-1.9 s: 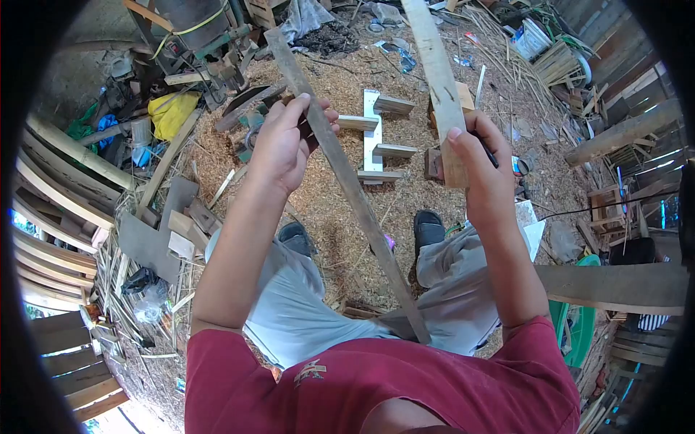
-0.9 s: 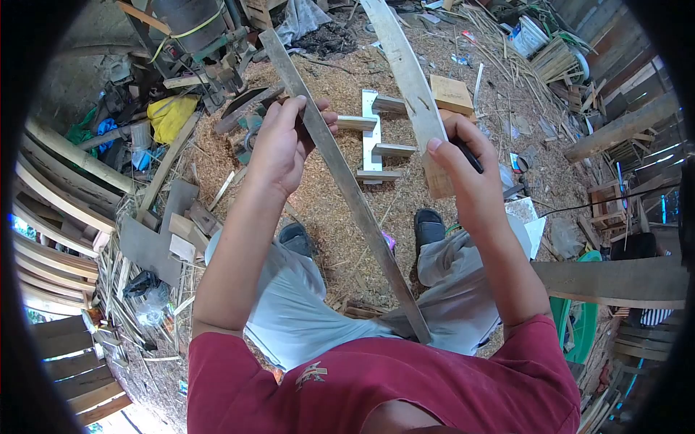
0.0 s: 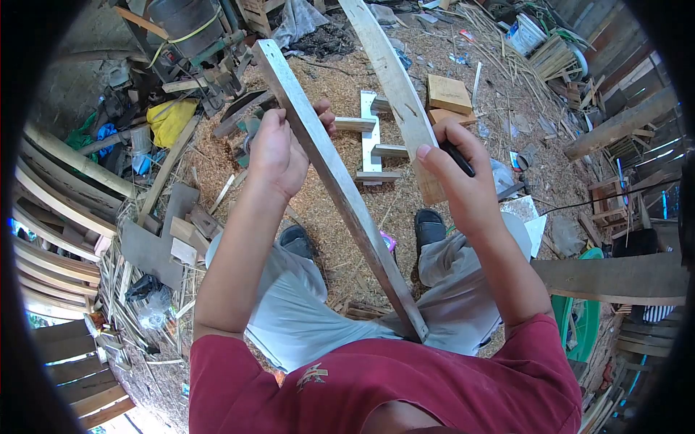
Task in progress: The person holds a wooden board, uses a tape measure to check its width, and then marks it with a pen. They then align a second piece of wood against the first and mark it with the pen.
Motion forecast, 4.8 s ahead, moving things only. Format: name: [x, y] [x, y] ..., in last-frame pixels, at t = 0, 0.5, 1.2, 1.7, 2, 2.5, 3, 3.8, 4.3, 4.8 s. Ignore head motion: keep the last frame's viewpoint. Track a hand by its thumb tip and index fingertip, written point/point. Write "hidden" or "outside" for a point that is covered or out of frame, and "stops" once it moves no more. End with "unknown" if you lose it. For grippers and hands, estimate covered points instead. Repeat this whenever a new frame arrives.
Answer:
long dark wooden strip: [338, 179] [343, 177] [339, 182] [343, 187] [345, 184] [350, 186] [345, 185] [344, 185] [344, 186] [325, 185]
short pale wooden board: [400, 93] [397, 93] [340, 100] [311, 123] [308, 128] [306, 135] [304, 140] [307, 131] [323, 123] [359, 97]
black pen: [457, 158] [455, 159] [402, 166] [380, 172] [372, 175] [373, 173] [380, 159] [369, 169] [394, 157] [409, 159]
left hand: [283, 107]/[315, 102] [294, 102]/[316, 105] [301, 101]/[306, 99] [274, 92]/[314, 95] [277, 96]/[319, 104] [273, 103]/[318, 102] [275, 108]/[311, 106] [282, 108]/[314, 101] [289, 101]/[309, 104] [275, 94]/[309, 104]
right hand: [421, 147]/[429, 154] [419, 148]/[427, 156] [383, 201]/[400, 195] [359, 223]/[376, 205] [350, 233]/[368, 210] [346, 240]/[361, 204] [359, 232]/[365, 196] [354, 231]/[353, 206] [362, 220]/[373, 174] [370, 196]/[388, 155]

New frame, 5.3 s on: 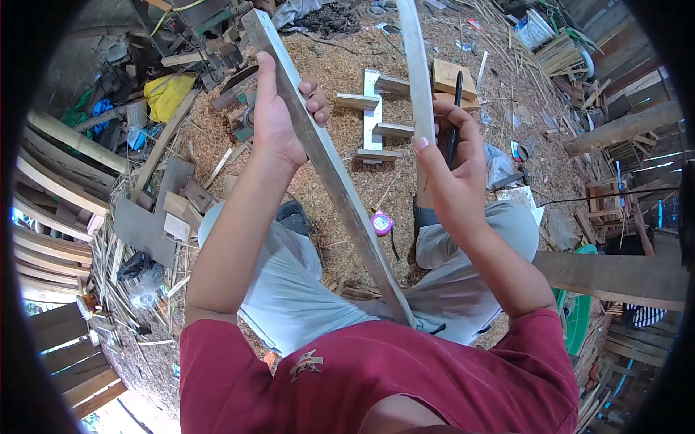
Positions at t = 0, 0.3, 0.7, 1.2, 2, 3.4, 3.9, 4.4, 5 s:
short pale wooden board: [419, 82] [416, 91] [412, 94] [415, 94] [413, 93] [403, 88] [379, 85] [330, 105] [323, 110]
black pen: [455, 119] [453, 121] [450, 124] [453, 122] [452, 122] [449, 124] [433, 124] [398, 141] [391, 145]
left hand: [256, 63]/[300, 73] [265, 55]/[312, 61] [281, 59]/[318, 71] [267, 68]/[309, 70] [271, 63]/[302, 76] [270, 64]/[305, 76] [260, 56]/[310, 75] [261, 55]/[314, 57] [260, 58]/[313, 65]
right hand: [417, 139]/[435, 106] [415, 145]/[431, 110] [414, 146]/[429, 114] [416, 145]/[431, 112] [414, 148]/[431, 112] [409, 152]/[425, 114] [396, 175]/[410, 131] [367, 211]/[376, 161] [357, 219]/[367, 167]

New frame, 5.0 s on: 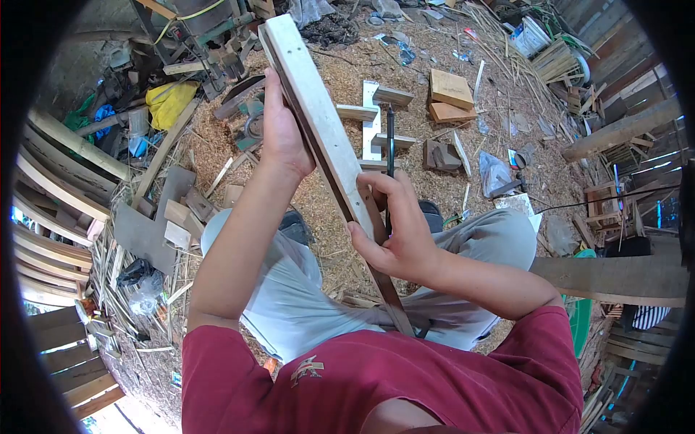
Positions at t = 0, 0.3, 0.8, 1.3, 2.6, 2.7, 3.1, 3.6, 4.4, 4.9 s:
long dark wooden strip: [327, 171] [329, 170] [334, 173] [337, 174] [353, 169] [354, 170] [351, 175] [346, 178] [349, 167] [356, 167]
short pale wooden board: [325, 122] [325, 122] [321, 127] [320, 128] [391, 99] [395, 100] [408, 112] [408, 123] [328, 130] [340, 111]
black pen: [390, 155] [397, 160] [392, 165] [386, 166] [439, 142] [440, 141] [447, 138] [448, 143] [403, 156] [405, 147]
left hand: [264, 70]/[315, 78] [267, 68]/[319, 77] [264, 72]/[320, 80] [275, 70]/[321, 79] [309, 86]/[327, 93] [311, 85]/[329, 94] [312, 93]/[331, 98] [306, 90]/[322, 94] [284, 80]/[325, 75] [301, 74]/[328, 70]
right hand: [358, 226]/[367, 176] [360, 229]/[372, 175] [358, 238]/[367, 181] [355, 239]/[364, 181] [405, 176]/[419, 134] [407, 174]/[419, 134] [416, 166]/[426, 130] [416, 175]/[426, 135] [375, 219]/[381, 167] [367, 206]/[380, 152]

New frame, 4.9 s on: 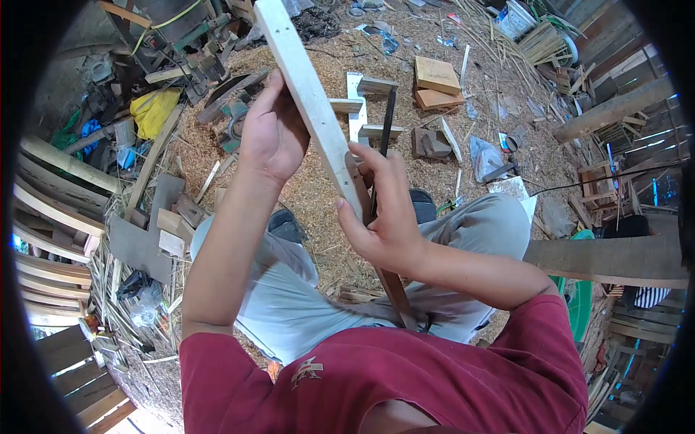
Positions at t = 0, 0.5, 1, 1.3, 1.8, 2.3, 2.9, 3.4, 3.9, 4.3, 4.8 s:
short pale wooden board: [314, 106] [320, 97] [316, 100] [337, 106] [321, 104] [315, 103] [312, 102] [312, 98] [311, 100] [313, 101] [318, 99]
black pen: [384, 139] [391, 137] [377, 147] [387, 136] [382, 135] [378, 135] [370, 140] [366, 139] [365, 139] [366, 138] [377, 135]
left hand: [273, 72]/[301, 65] [287, 77]/[309, 71] [286, 82]/[306, 71] [281, 79]/[315, 73] [287, 81]/[315, 68] [285, 77]/[318, 57] [281, 76]/[321, 56] [289, 79]/[323, 58] [290, 80]/[324, 59] [280, 86]/[309, 65] [293, 98]/[303, 66]
right hand: [350, 203]/[359, 146] [357, 200]/[367, 147] [358, 204]/[359, 153] [363, 194]/[369, 154] [357, 202]/[362, 155] [354, 208]/[361, 159] [350, 223]/[360, 165] [356, 224]/[365, 167] [355, 224]/[364, 167] [352, 221]/[363, 163] [360, 212]/[366, 163]

